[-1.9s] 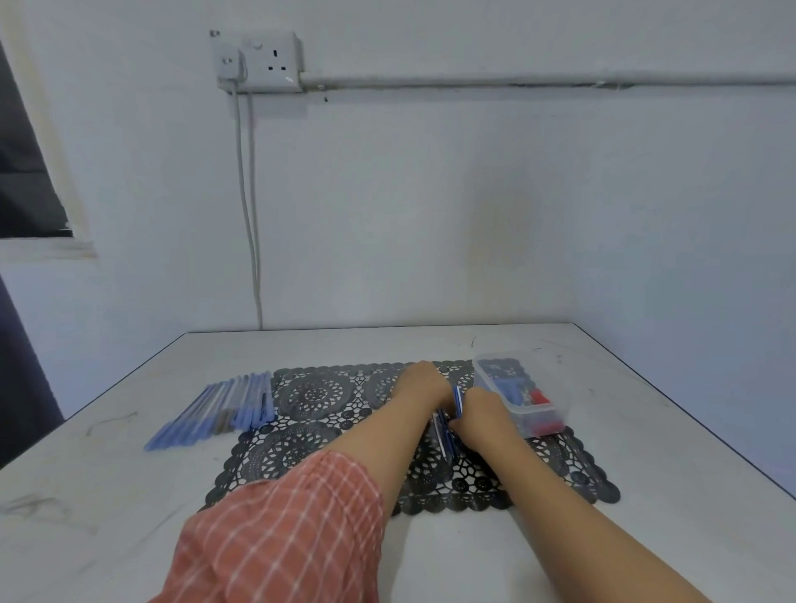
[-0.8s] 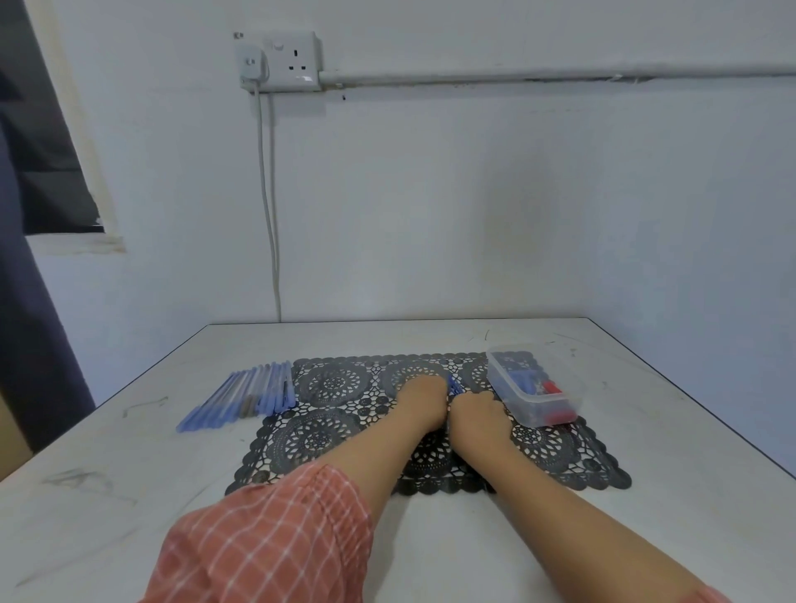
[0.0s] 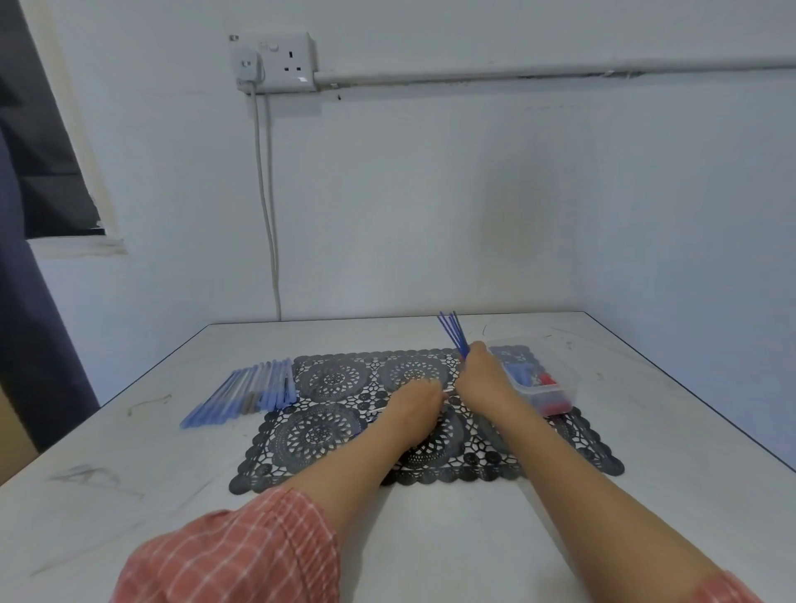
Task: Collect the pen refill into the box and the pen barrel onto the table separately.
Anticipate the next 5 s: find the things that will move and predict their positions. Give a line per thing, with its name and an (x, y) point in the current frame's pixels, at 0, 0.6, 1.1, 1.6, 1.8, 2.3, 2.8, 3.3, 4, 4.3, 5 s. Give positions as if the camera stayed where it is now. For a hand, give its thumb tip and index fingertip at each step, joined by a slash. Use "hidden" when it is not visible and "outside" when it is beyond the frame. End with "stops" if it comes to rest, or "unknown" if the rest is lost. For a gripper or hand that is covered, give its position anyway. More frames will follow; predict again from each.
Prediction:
bunch of blue pen refills: (458, 338) (539, 306) (535, 317) (527, 327) (528, 329) (530, 352) (517, 361) stops
bunch of blue and white pen refills: hidden (447, 324) (493, 316) (494, 334) (488, 334) (509, 360) (503, 363) stops
translucent blue pen barrel: (291, 382) (291, 382) (291, 382) (291, 382) (291, 382) (291, 382) (291, 382) (291, 382) (291, 382) (282, 383) (371, 370)
translucent blue pen barrel: (208, 399) (208, 399) (208, 399) (208, 399) (208, 399) (208, 399) (208, 399) (208, 399) (197, 410) (193, 416) (275, 360)
left hand: (434, 390)/(432, 387) (443, 302)/(451, 301) (488, 292)/(494, 292) (505, 329)/(497, 328) (501, 337)/(495, 331) (496, 344)/(489, 344) (488, 364)/(488, 365) (447, 340)/(448, 334) (193, 393)/(194, 390) (187, 399)/(192, 396) (273, 373)/(270, 382)
right hand: (465, 372)/(464, 358) (545, 335)/(530, 317) (543, 341)/(533, 329) (537, 347)/(534, 332) (537, 348)/(534, 334) (544, 356)/(539, 347) (531, 356)/(521, 343) (488, 348)/(470, 337) (306, 382)/(301, 389) (295, 386)/(291, 392) (383, 390)/(380, 358)

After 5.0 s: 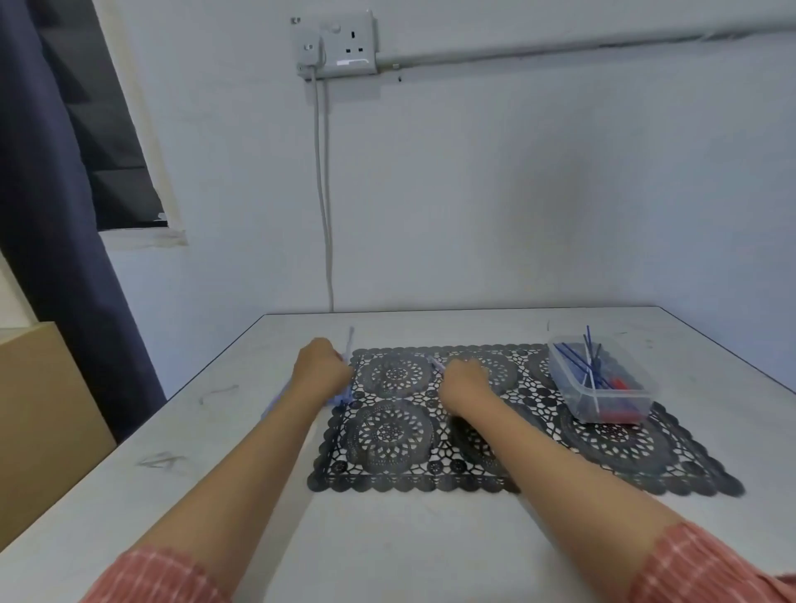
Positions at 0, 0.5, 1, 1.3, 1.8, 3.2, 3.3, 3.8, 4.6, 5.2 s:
translucent blue pen barrel: (440, 367) (470, 383) (471, 389) (473, 398) stops
translucent blue pen barrel: (347, 354) (460, 380) (465, 389) (462, 397) stops
translucent blue pen barrel: hidden (347, 379) (347, 379) (347, 379) (345, 378) (475, 373) (493, 385) (499, 406) (489, 400) (482, 396)
translucent blue pen barrel: hidden (285, 391) (285, 391) (285, 391) (278, 400) (420, 381) (438, 389) (458, 402) (445, 396) (445, 396)
left hand: (341, 366)/(339, 376) (467, 405)/(460, 396) (466, 405)/(468, 401) (421, 367)/(421, 359) (271, 381)/(271, 380) (421, 390)/(412, 390) (435, 401)/(426, 397) (452, 409)/(443, 402) (357, 369)/(358, 373) (280, 400)/(279, 394)
right hand: (453, 388)/(446, 354) (480, 409)/(485, 403) (469, 417)/(482, 411) (449, 375)/(441, 367) (354, 372)/(355, 380) (473, 368)/(481, 376) (489, 376)/(496, 383) (500, 393)/(499, 398) (445, 375)/(436, 375) (341, 375)/(344, 373)

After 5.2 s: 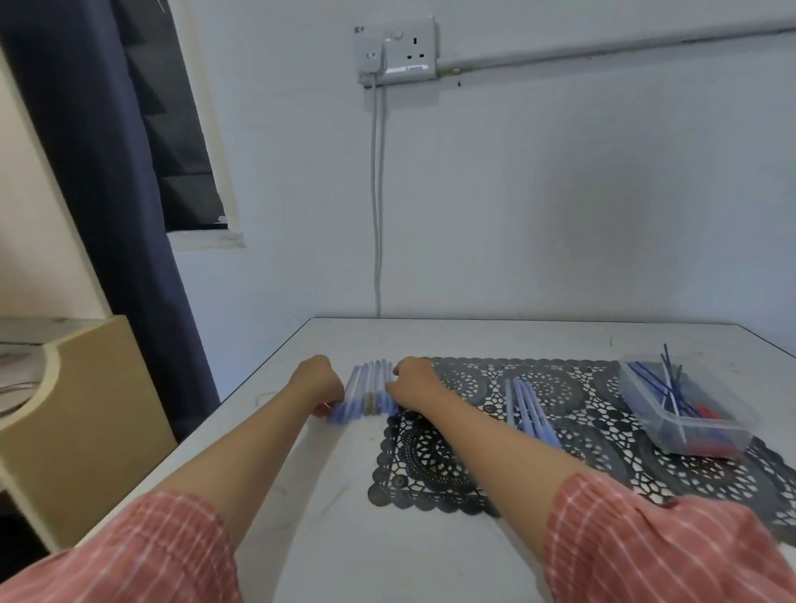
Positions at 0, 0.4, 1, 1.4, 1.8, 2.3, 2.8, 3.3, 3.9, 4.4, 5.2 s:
translucent blue pen barrel: (391, 387) (388, 379) (447, 364) (541, 389) (566, 416) (560, 418) stops
translucent blue pen barrel: (342, 398) (338, 397) (338, 391) (433, 370) (502, 423) hidden hidden hidden hidden hidden hidden
translucent blue pen barrel: hidden hidden (384, 387) (384, 387) (384, 387) (384, 387) (384, 387) (382, 383) (406, 368) (494, 373) (493, 412)
translucent blue pen barrel: hidden hidden hidden hidden (355, 400) (355, 400) (351, 403) (350, 392) (339, 379) (426, 380) (481, 420)
left hand: (332, 404)/(332, 398) (334, 404)/(332, 398) (330, 406)/(321, 401) (432, 386)/(416, 387) (503, 428)/(491, 420) (452, 402)/(458, 403) (343, 396)/(342, 397) (332, 414)/(332, 405) (326, 402)/(325, 394) (424, 387)/(415, 388) (482, 441)/(475, 428)
right hand: (393, 382)/(395, 380) (404, 395)/(400, 388) (451, 367)/(466, 378) (544, 384)/(558, 396) (574, 431)/(583, 431) (534, 397)/(530, 405) (417, 380)/(410, 374) (383, 400)/(388, 397) (415, 385)/(417, 384) (511, 394)/(514, 394) (504, 418)/(513, 416)

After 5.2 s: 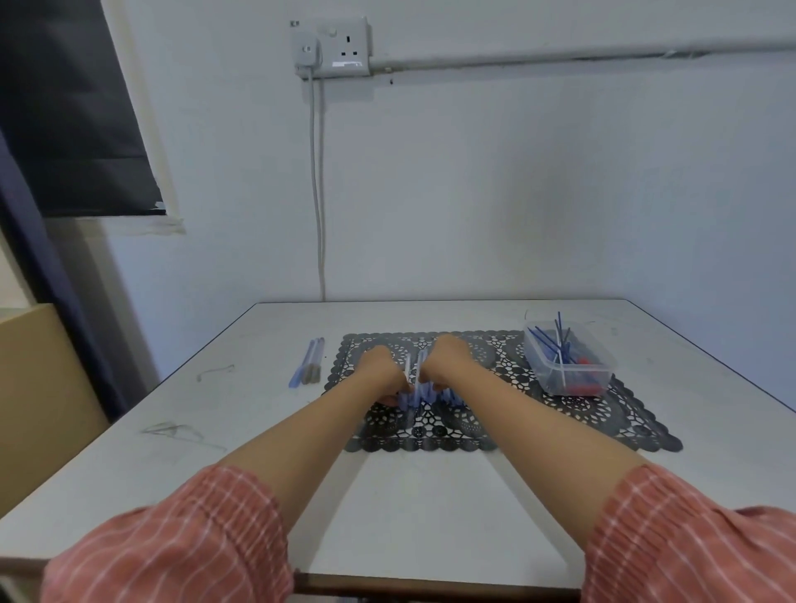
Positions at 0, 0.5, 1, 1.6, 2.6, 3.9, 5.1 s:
translucent blue pen barrel: (419, 375) (407, 389) (431, 377) stops
translucent blue pen barrel: (302, 364) (302, 364) (309, 351) (302, 355) (384, 365) (400, 378) (400, 378)
pen barrel with grey grip: (317, 362) (317, 362) (317, 362) (316, 359) (451, 336) (477, 385) (476, 382)
pen barrel with grey grip: (310, 363) (310, 363) (310, 363) (310, 363) (310, 363) hidden (383, 366)
left hand: (406, 398)/(400, 386) (402, 378)/(400, 381) (303, 361)/(313, 356) (299, 374)/(303, 367) (390, 388)/(377, 386) (319, 355)/(316, 338) (382, 387)/(388, 372)
right hand: (425, 377)/(431, 373) (418, 361)/(418, 368) (347, 361)/(342, 353) (318, 364)/(318, 367) (459, 347)/(459, 345) (485, 369)/(483, 355) (482, 372)/(482, 353)

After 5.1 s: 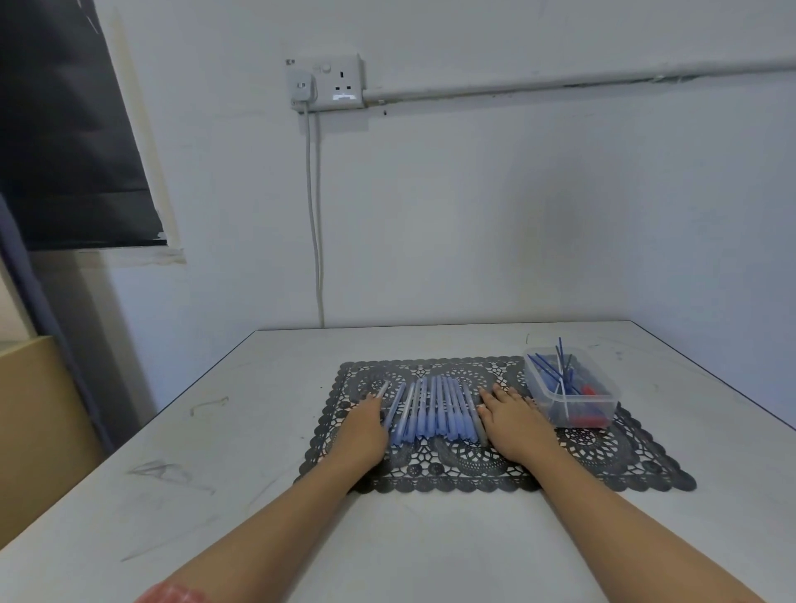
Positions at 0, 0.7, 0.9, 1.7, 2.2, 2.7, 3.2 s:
clear plastic box: (570, 389) (570, 389) (570, 389) (570, 389) (570, 389) (565, 377) (527, 379)
pen barrel with grey grip: (379, 397) hidden hidden hidden hidden (389, 415) (389, 415)
left hand: (378, 419)/(384, 403) (419, 447)/(430, 386) (428, 446)/(436, 391) (441, 440)/(441, 396) (424, 394)/(427, 372) (359, 395)/(353, 377) (361, 395)/(355, 378)
right hand: (482, 402)/(482, 382) (441, 447)/(446, 375) (441, 451)/(443, 387) (441, 436)/(437, 394) (443, 407)/(446, 368) (557, 397)/(554, 383) (515, 407)/(501, 381)

